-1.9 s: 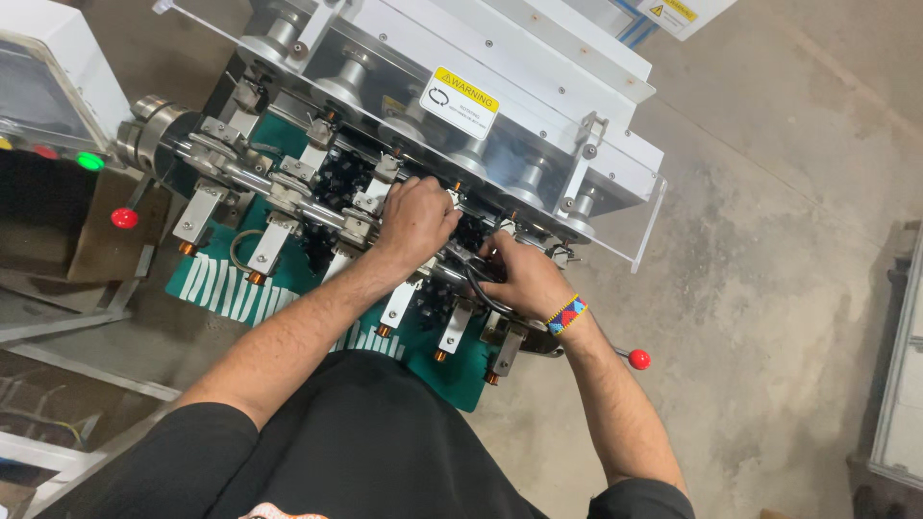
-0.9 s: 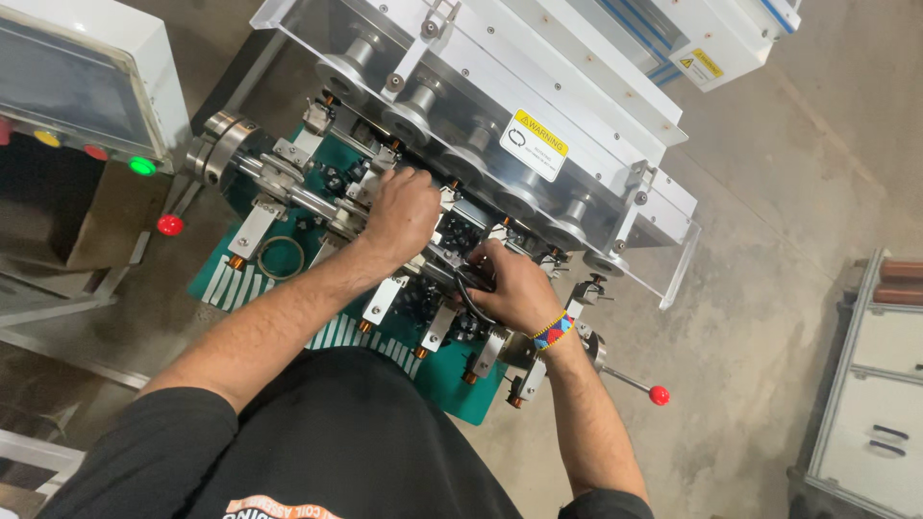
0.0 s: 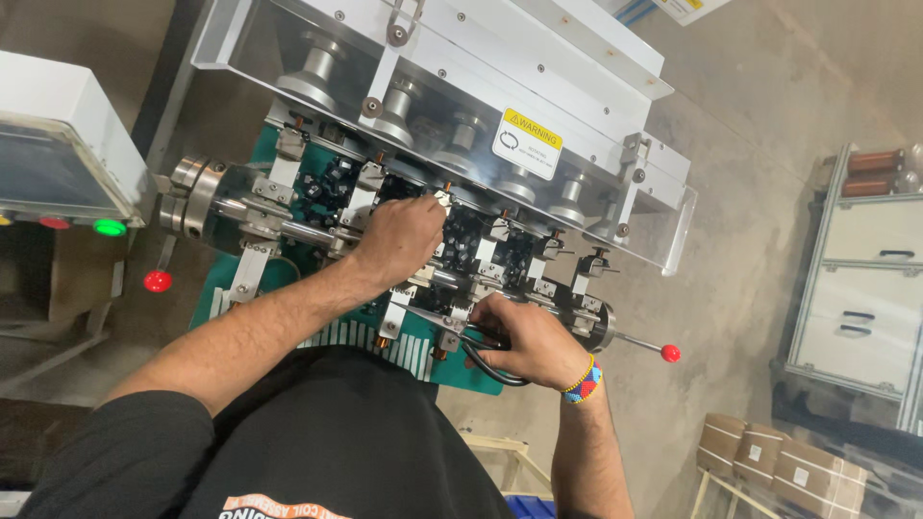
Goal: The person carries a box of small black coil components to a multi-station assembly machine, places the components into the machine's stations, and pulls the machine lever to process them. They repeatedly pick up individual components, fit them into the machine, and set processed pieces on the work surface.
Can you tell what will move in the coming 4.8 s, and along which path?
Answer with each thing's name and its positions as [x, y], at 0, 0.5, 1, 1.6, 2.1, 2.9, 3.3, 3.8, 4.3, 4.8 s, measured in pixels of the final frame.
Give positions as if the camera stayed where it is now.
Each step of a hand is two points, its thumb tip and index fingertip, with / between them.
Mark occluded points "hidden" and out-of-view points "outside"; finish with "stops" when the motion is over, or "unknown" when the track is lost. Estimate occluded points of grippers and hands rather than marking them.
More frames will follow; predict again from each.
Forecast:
black-handled scissors: [470, 342] [426, 256] [402, 263] [330, 222] [361, 236] [485, 337] [495, 328] [508, 316] stops
left hand: [438, 232]/[435, 227] [375, 183]/[358, 181] [384, 187]/[372, 188] [289, 147]/[268, 145] [266, 152]/[250, 145] [266, 278]/[266, 272] [311, 277]/[307, 267] [516, 385]/[519, 363] [518, 392]/[515, 387] [476, 421]/[479, 408]
right hand: [476, 354]/[480, 320] [423, 286]/[450, 234] [416, 278]/[426, 241] [331, 263]/[367, 201] [380, 266]/[397, 227] [478, 336]/[492, 327] [490, 303]/[507, 287] [453, 401]/[455, 388] [524, 390]/[521, 377] [523, 346]/[505, 351]

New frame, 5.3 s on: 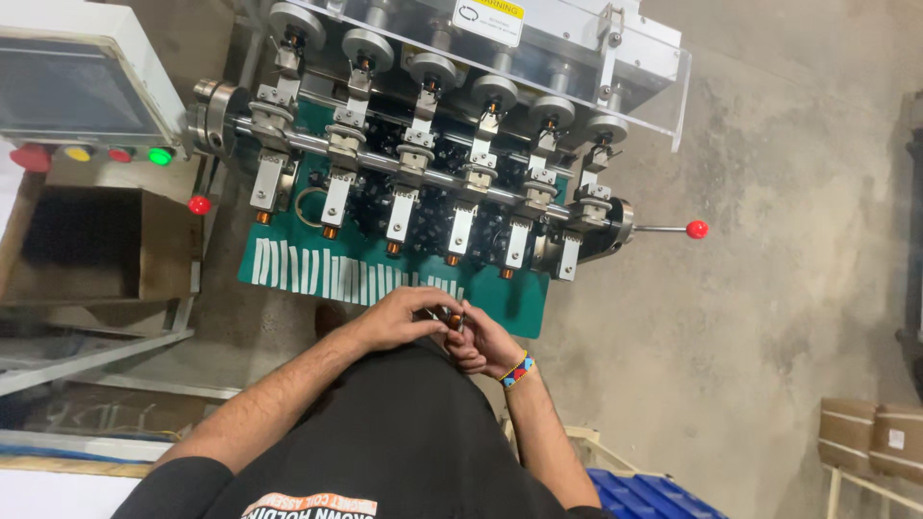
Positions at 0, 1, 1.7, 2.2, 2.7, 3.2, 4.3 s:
small black copper-wound coil: [453, 319] [452, 288] [442, 313] [435, 302] [402, 288] [415, 289] [467, 291]
white tape strip: hidden [462, 306] [462, 306] [440, 316] [413, 294] [421, 291] [466, 292]
left hand: [442, 328]/[457, 306] [443, 298]/[442, 282] [440, 328]/[425, 291] [432, 318]/[439, 280] [403, 299]/[407, 274] [414, 303]/[417, 278] [460, 304]/[456, 263]
right hand: [466, 299]/[462, 339] [434, 316]/[423, 332] [455, 288]/[455, 276] [438, 308]/[440, 290] [430, 318]/[423, 319] [432, 305]/[433, 310] [479, 297]/[484, 282]

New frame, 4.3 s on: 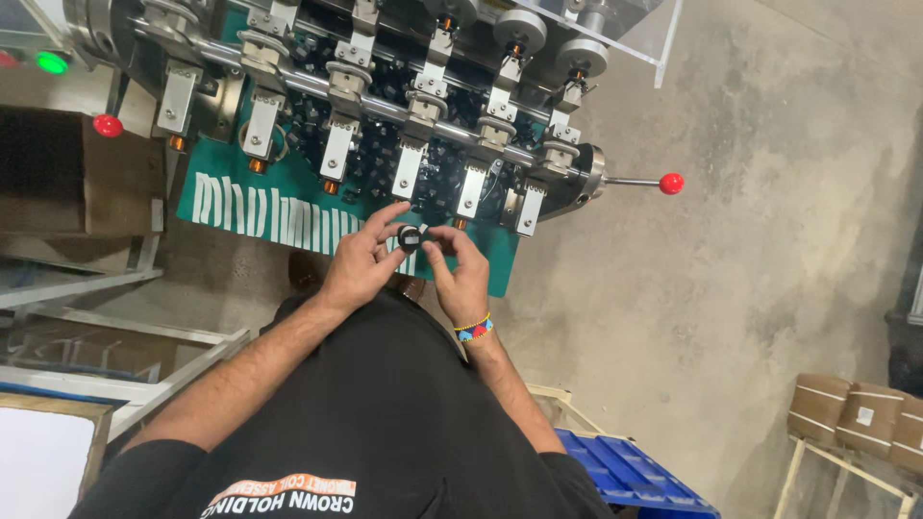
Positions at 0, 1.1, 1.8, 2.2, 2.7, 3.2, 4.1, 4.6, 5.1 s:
small black copper-wound coil: [410, 236] [467, 256] hidden hidden [460, 250] stops
small black copper-wound coil: [460, 223] [460, 223] [460, 223] [453, 233] [368, 238] [380, 243] [350, 253] [327, 246] [329, 248]
left hand: [405, 251]/[402, 206] [442, 248]/[449, 207] [424, 266]/[425, 264] [382, 271]/[392, 257] [368, 251]/[387, 229] [381, 259]/[392, 240] [358, 270]/[347, 243] [341, 265]/[338, 239] [342, 265]/[340, 240]
right hand: [425, 244]/[432, 228] [452, 241]/[470, 233] [467, 232]/[449, 226] [464, 226]/[446, 239] [411, 241]/[381, 270] [414, 247]/[405, 262] [398, 226]/[402, 215] [395, 244]/[411, 232] [397, 238]/[411, 214]

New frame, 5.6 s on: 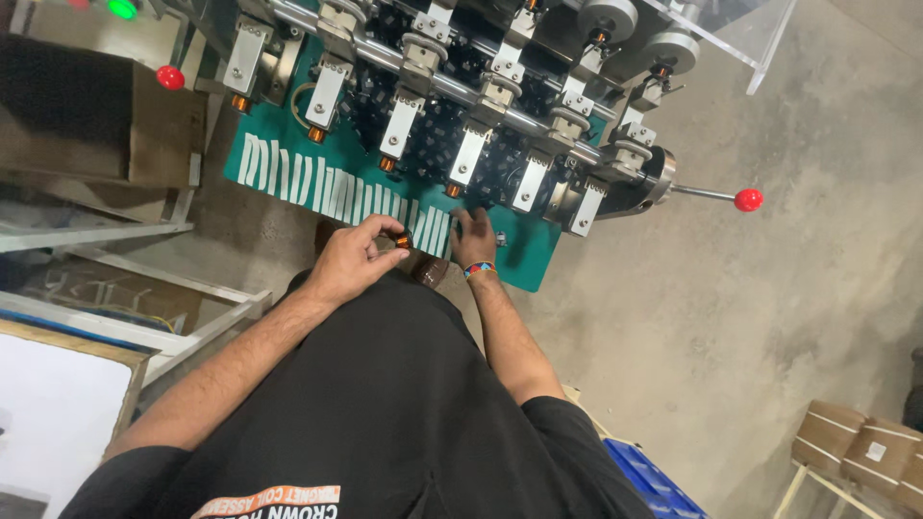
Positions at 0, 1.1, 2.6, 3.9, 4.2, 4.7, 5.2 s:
small black copper-wound coil: [401, 241] [429, 228] [437, 237] [515, 248] stops
small black copper-wound coil: [454, 189] [454, 189] [454, 189] [454, 189] [454, 189] [419, 233] [424, 195]
white tape strip: [451, 239] [432, 245] [442, 240] hidden hidden hidden hidden
left hand: [403, 256]/[398, 228] [423, 249]/[435, 202] [431, 250]/[453, 199] [495, 185]/[498, 184] [441, 227]/[449, 223] [402, 245]/[419, 226] [423, 212]/[430, 186]
right hand: [447, 220]/[449, 198] [436, 236]/[435, 216] [453, 243]/[457, 227] [507, 245]/[515, 236] [472, 222]/[468, 207] [436, 227]/[421, 257] [436, 248]/[428, 258]

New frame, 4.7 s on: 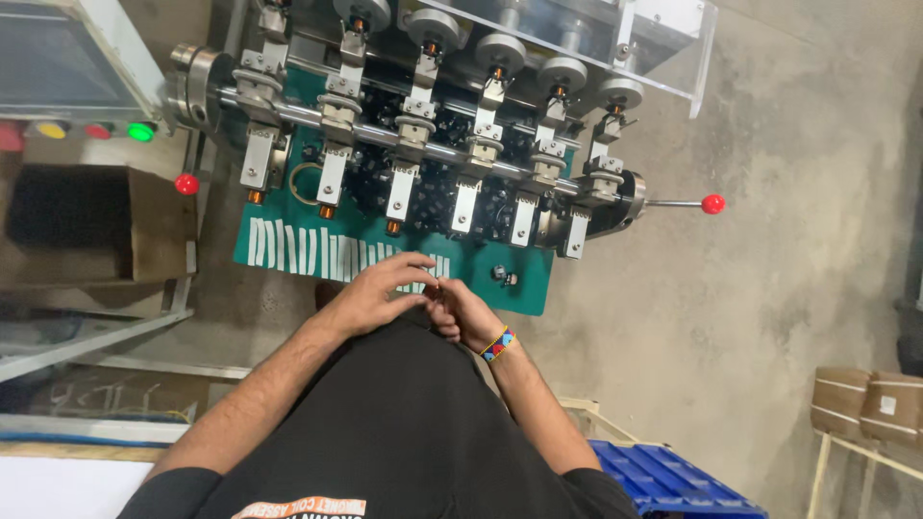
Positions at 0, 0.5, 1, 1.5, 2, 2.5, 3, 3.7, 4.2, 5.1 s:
small black copper-wound coil: [434, 285] [431, 251] [467, 261] [415, 264] [396, 280] [428, 276] [449, 272] [442, 288] [424, 294] [486, 276]
white tape strip: [447, 268] [447, 268] [447, 268] [447, 268] [447, 268] [432, 304] [461, 287] [449, 290] [425, 295] hidden
left hand: [421, 299]/[434, 279] [433, 265]/[434, 240] [464, 275]/[462, 253] [419, 274]/[405, 260] [401, 291]/[390, 275] [424, 293]/[432, 253] [451, 287]/[451, 266] [441, 302]/[449, 250] [418, 298]/[411, 254] [431, 258]/[434, 249]
right hand: [445, 276]/[435, 306] [451, 296]/[444, 306] [478, 288]/[467, 304] [443, 289]/[448, 265] [439, 255]/[441, 250] [433, 287]/[436, 273] [467, 310]/[462, 311] [465, 282]/[464, 267] [419, 306]/[418, 280] [439, 299]/[438, 285]

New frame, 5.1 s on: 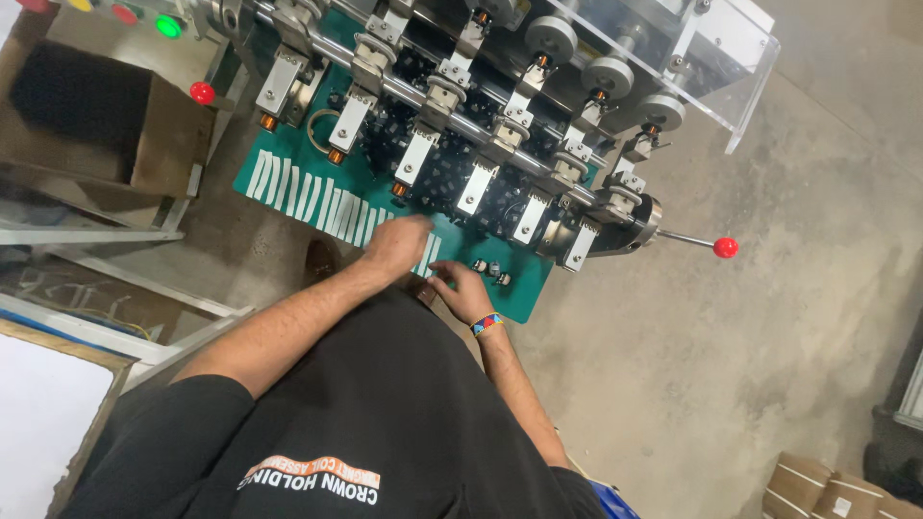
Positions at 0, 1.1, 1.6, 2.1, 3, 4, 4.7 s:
small black copper-wound coil: [399, 189] [410, 215] [449, 258] [410, 226] [387, 244] [440, 250] [410, 258]
left hand: [429, 233]/[434, 226] [406, 226]/[417, 206] [438, 269]/[453, 247] [409, 237]/[405, 221] [386, 258]/[385, 231] [426, 256]/[437, 247] [405, 271]/[429, 219]
right hand: [427, 277]/[430, 263] [434, 248]/[410, 268] [470, 258]/[459, 268] [407, 271]/[402, 275] [427, 248]/[432, 244] [454, 271]/[452, 266] [423, 254]/[427, 250]

